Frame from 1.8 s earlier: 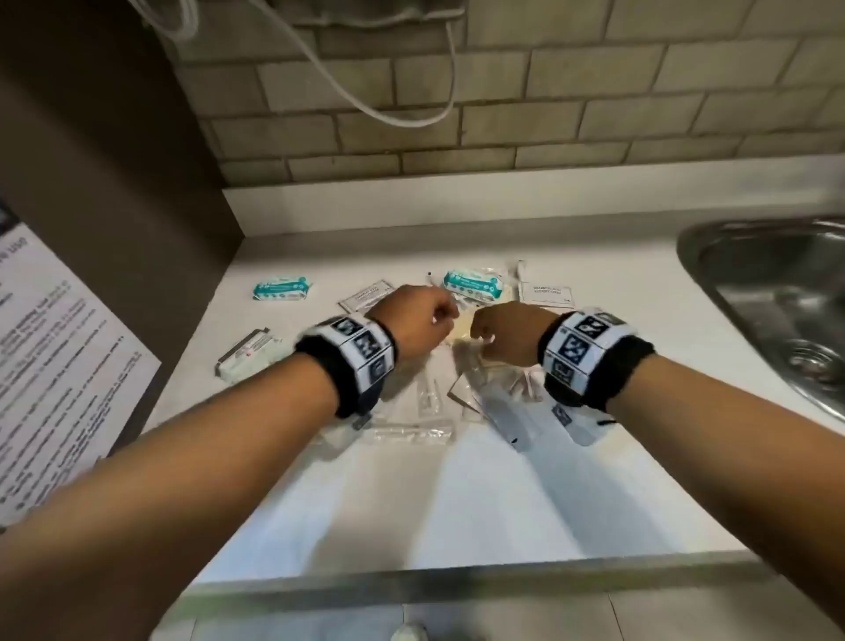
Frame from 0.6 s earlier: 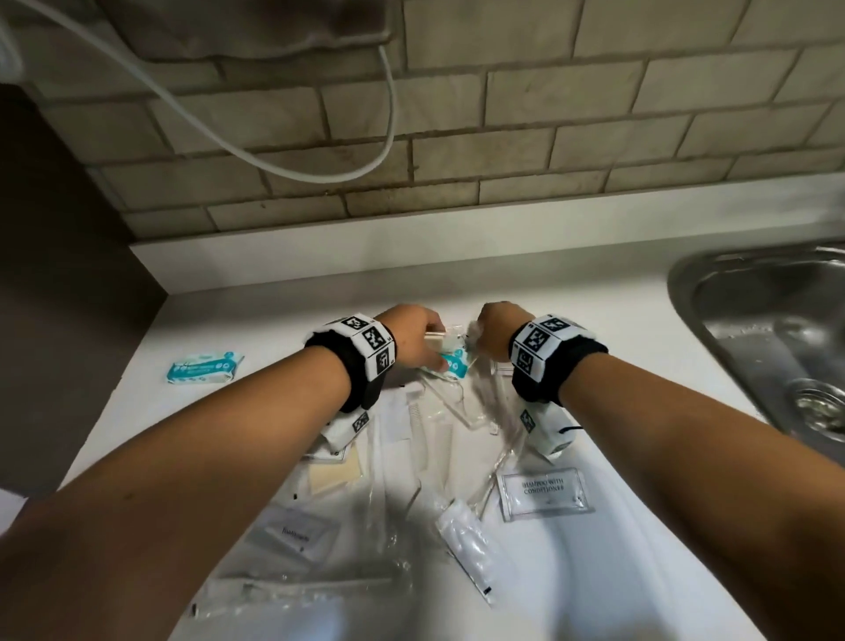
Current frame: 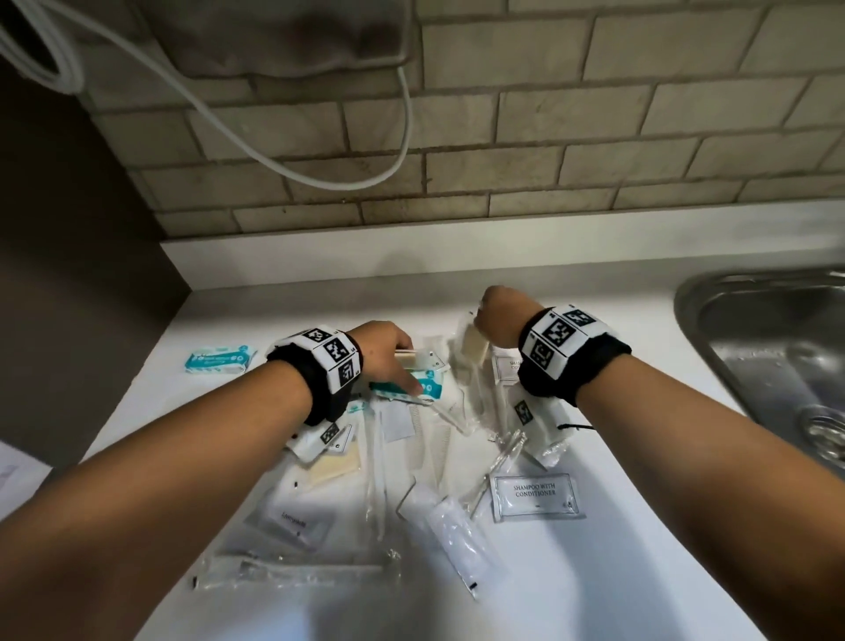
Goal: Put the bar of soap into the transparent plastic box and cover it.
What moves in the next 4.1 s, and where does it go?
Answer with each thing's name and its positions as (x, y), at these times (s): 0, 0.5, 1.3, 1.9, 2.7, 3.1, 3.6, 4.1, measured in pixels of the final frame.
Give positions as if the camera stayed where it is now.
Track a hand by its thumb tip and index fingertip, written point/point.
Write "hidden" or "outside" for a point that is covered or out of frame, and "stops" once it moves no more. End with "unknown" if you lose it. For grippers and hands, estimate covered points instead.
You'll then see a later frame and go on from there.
wrapped cream soap bar: (412, 357) (360, 347) (275, 407) (245, 439) (254, 381) (231, 354) (242, 362) (223, 366)
wrapped cream soap bar: (473, 344) (387, 371) hidden hidden hidden hidden hidden hidden
left hand: (422, 390)/(407, 370) (357, 327)/(358, 339) (260, 418)/(266, 385) (235, 413)/(246, 402) (244, 370)/(251, 354) (216, 346)/(221, 329) (231, 352)/(234, 337) (212, 359)/(218, 343)
right hand: (486, 319)/(489, 321) (407, 330)/(411, 333) (296, 382)/(301, 389) (242, 422)/(242, 386) (337, 474)/(333, 404) (296, 363)/(307, 363) (302, 418)/(290, 425) (297, 426)/(284, 413)

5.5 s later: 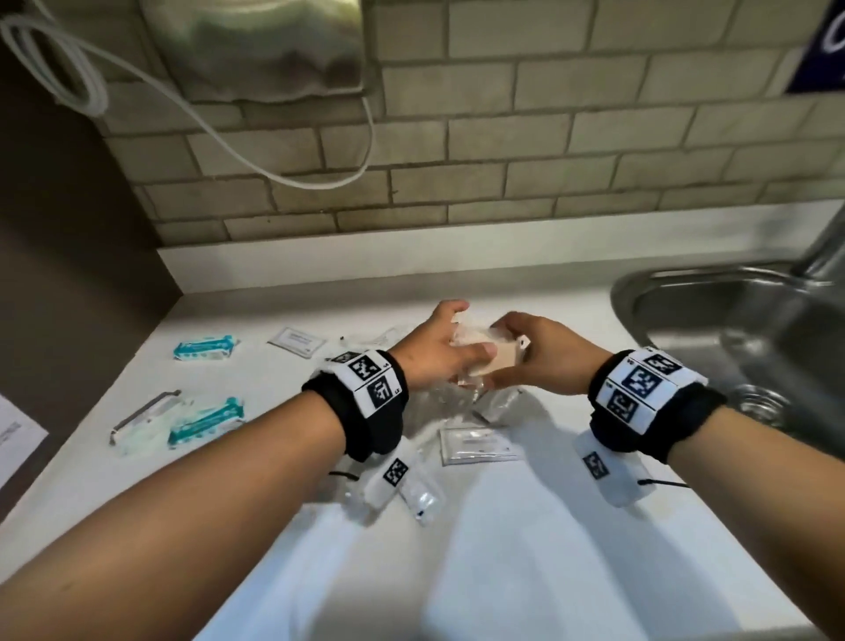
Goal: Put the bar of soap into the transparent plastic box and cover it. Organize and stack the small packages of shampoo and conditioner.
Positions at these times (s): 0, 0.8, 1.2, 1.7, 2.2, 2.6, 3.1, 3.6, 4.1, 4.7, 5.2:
wrapped cream soap bar: (490, 353) (565, 404) (561, 403) (559, 399) (561, 399) (561, 397) (551, 367) (538, 317) stops
white shampoo and conditioner sachet: (481, 348) (481, 348) (481, 348) (481, 348) (481, 348) (481, 348) (481, 348) (481, 348) (481, 348) (485, 347) (488, 332)
white shampoo and conditioner sachet: (479, 443) (479, 443) (479, 443) (479, 443) (479, 443) (479, 443) (479, 443) (479, 443) (479, 443) (479, 443) (474, 418)
left hand: (493, 349)/(468, 305) (553, 421)/(549, 395) (561, 425)/(548, 399) (561, 411)/(546, 384) (556, 407)/(547, 397) (562, 411)/(545, 394) (545, 364)/(533, 350) (531, 315)/(523, 318) (524, 317)/(514, 313) (481, 340)/(470, 326) (485, 338)/(479, 333)
right hand: (484, 386)/(487, 338) (569, 425)/(563, 398) (566, 422)/(564, 401) (570, 426)/(566, 395) (571, 424)/(564, 395) (567, 425)/(563, 398) (568, 378)/(565, 362) (551, 325)/(552, 313) (542, 321)/(546, 309) (507, 389)/(501, 374) (498, 421)/(495, 405)

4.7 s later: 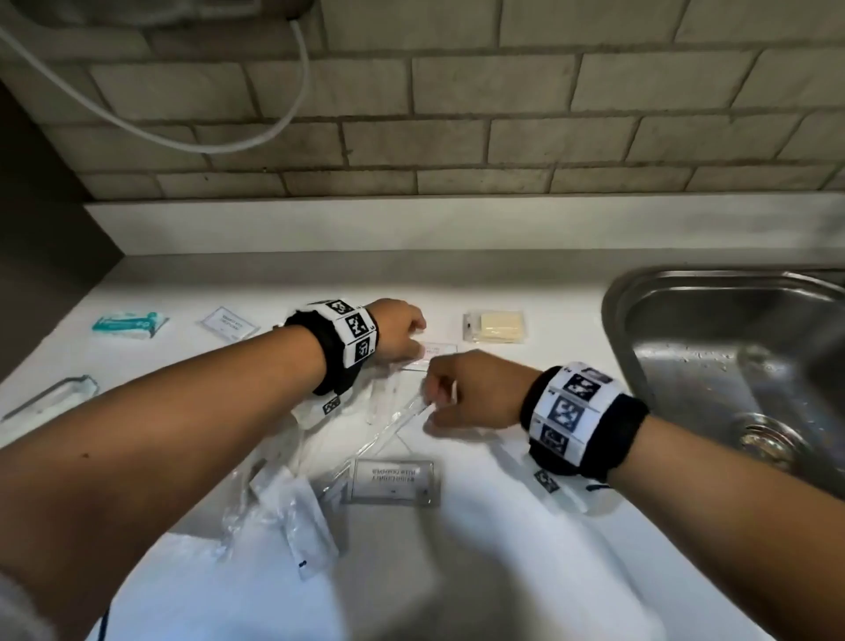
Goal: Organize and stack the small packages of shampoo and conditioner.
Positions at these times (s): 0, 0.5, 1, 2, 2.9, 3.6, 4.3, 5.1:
white shampoo and conditioner sachet: (433, 354) (419, 352) (309, 399) (16, 324) (18, 349) (41, 365) (56, 382) (55, 423)
white shampoo and conditioner sachet: (392, 481) (385, 456) (321, 391) hidden hidden hidden hidden hidden
white shampoo and conditioner sachet: (228, 324) (228, 324) (228, 324) hidden (168, 393) (180, 403) hidden hidden
white and teal wipes pack: (191, 442) (191, 442) (191, 442) (191, 442) (211, 413) (213, 365) stops
left hand: (426, 347)/(421, 326) (414, 356)/(411, 347) (307, 371)/(314, 373) (43, 324)/(40, 305) (46, 348)/(47, 329) (63, 361)/(67, 340) (79, 373)/(81, 355) (110, 382)/(124, 388)
right hand: (429, 424)/(431, 400) (407, 467)/(408, 445) (326, 393)/(332, 337) (255, 351)/(261, 318) (158, 420)/(182, 387) (140, 411)/(187, 418) (146, 469)/(186, 429) (103, 422)/(112, 386)

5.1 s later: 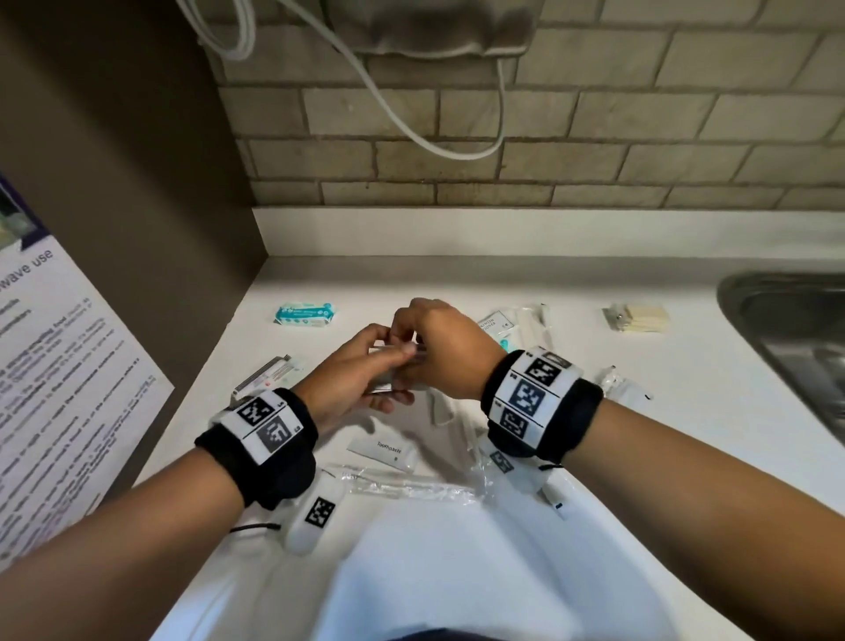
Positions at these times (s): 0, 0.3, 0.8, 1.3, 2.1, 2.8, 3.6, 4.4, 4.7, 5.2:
white shampoo and conditioner sachet: (389, 370) (420, 366) (448, 335) (576, 291) (709, 388) (709, 399) (711, 386) (669, 346) stops
white shampoo and conditioner sachet: (496, 324) (491, 322) (481, 320) (653, 313) hidden hidden hidden hidden hidden hidden
left hand: (413, 341)/(411, 348) (421, 350)/(421, 340) (445, 322)/(443, 313) (568, 282)/(570, 273) (715, 387)/(701, 378) (693, 409)/(690, 388) (696, 382)/(677, 369) (656, 343)/(643, 336) (655, 339)/(642, 335) (659, 334)/(638, 343)
right hand: (396, 377)/(397, 348) (443, 351)/(439, 314) (494, 334)/(485, 315) (649, 328)/(662, 309) (723, 383)/(714, 369) (726, 415)/(714, 392) (738, 393)/(725, 375) (697, 353)/(693, 358) (694, 352)/(691, 359) (692, 350)/(711, 353)

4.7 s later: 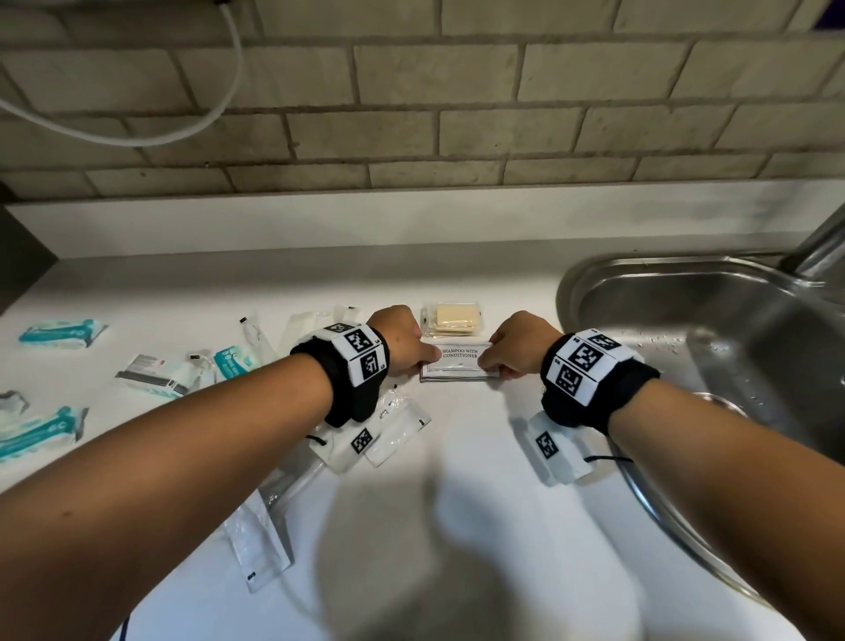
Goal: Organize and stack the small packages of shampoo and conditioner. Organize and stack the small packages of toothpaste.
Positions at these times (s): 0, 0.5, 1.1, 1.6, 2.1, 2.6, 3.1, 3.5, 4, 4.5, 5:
white toothpaste sachet: hidden hidden hidden hidden (244, 552) (245, 530) (182, 517) (123, 478) (165, 467) (151, 440) (126, 427)
white toothpaste sachet: (397, 431) (397, 431) (377, 447) (360, 460) (362, 486) (314, 488) (216, 485) (201, 442) (204, 451) hidden hidden
white toothpaste sachet: (256, 542) (256, 542) (256, 542) (256, 542) (256, 542) (256, 542) (256, 542) (256, 542) (256, 542) (256, 542) (254, 508)
left hand: (443, 351)/(420, 349) (439, 347)/(416, 359) (292, 500)/(287, 462) (280, 615)/(276, 521) (226, 527)/(250, 522) (198, 509)/(250, 490) (150, 485)/(203, 478) (144, 487)/(120, 455) (150, 439)/(174, 414) (145, 449)/(152, 415) (113, 431)/(129, 397)
right hand: (488, 363)/(492, 369) (481, 363)/(499, 366) (381, 457)/(368, 437) (363, 463)/(367, 450) (368, 515)/(387, 520) (302, 492)/(291, 490) (195, 484)/(189, 475) (175, 430)/(167, 428) (194, 438)/(164, 432) (205, 455)/(226, 420) (243, 551)/(259, 547)

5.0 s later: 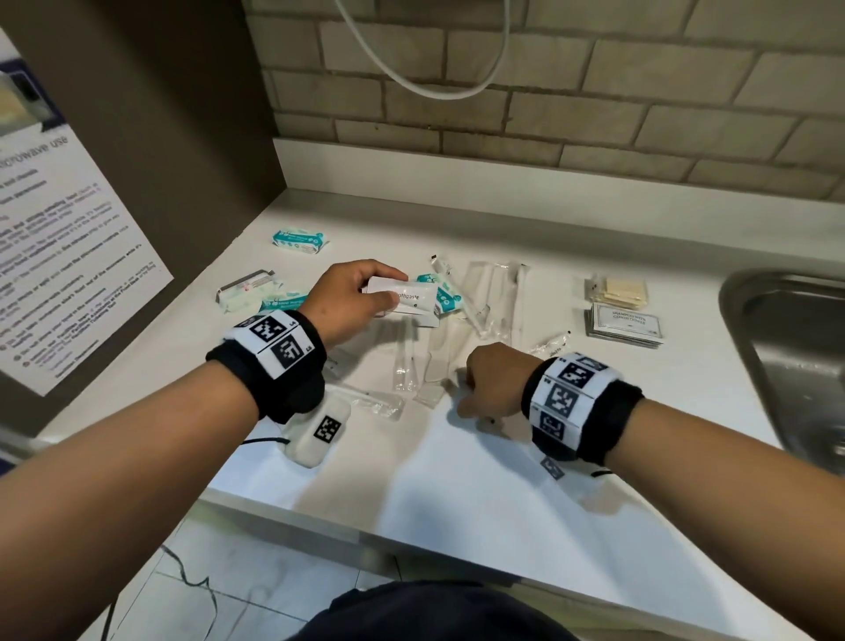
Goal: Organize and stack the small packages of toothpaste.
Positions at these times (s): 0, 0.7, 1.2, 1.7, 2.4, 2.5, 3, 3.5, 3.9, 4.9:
white toothpaste sachet: (403, 297) (320, 290) (269, 283) (262, 274) (313, 279) (324, 279) (373, 264) (374, 261) (365, 265) (384, 283)
white toothpaste sachet: (465, 386) (410, 326) (340, 343) (346, 320) (356, 286) (362, 278) hidden hidden hidden hidden
white toothpaste sachet: (325, 356) (325, 356) (325, 356) (311, 350) (336, 282) (344, 273) hidden hidden hidden hidden
teal mini wipes pack: (442, 295) (442, 295) (442, 295) (442, 295) (442, 295) (442, 295) (442, 295) (424, 280) (429, 281) (445, 282)
left hand: (398, 297)/(407, 277) (312, 289)/(322, 269) (254, 280)/(272, 263) (249, 271)/(266, 257) (302, 271)/(322, 261) (319, 255)/(339, 259) (370, 250)/(373, 236) (375, 246)/(379, 241) (361, 248)/(366, 242) (380, 261)/(392, 262)
right hand: (461, 410)/(482, 407) (393, 316)/(397, 306) (331, 336)/(328, 338) (317, 339)/(331, 347) (336, 295)/(337, 271) (346, 285)/(348, 262) (395, 280)/(409, 258) (417, 317)/(422, 308) (414, 270)/(423, 278) (411, 255)/(395, 244)

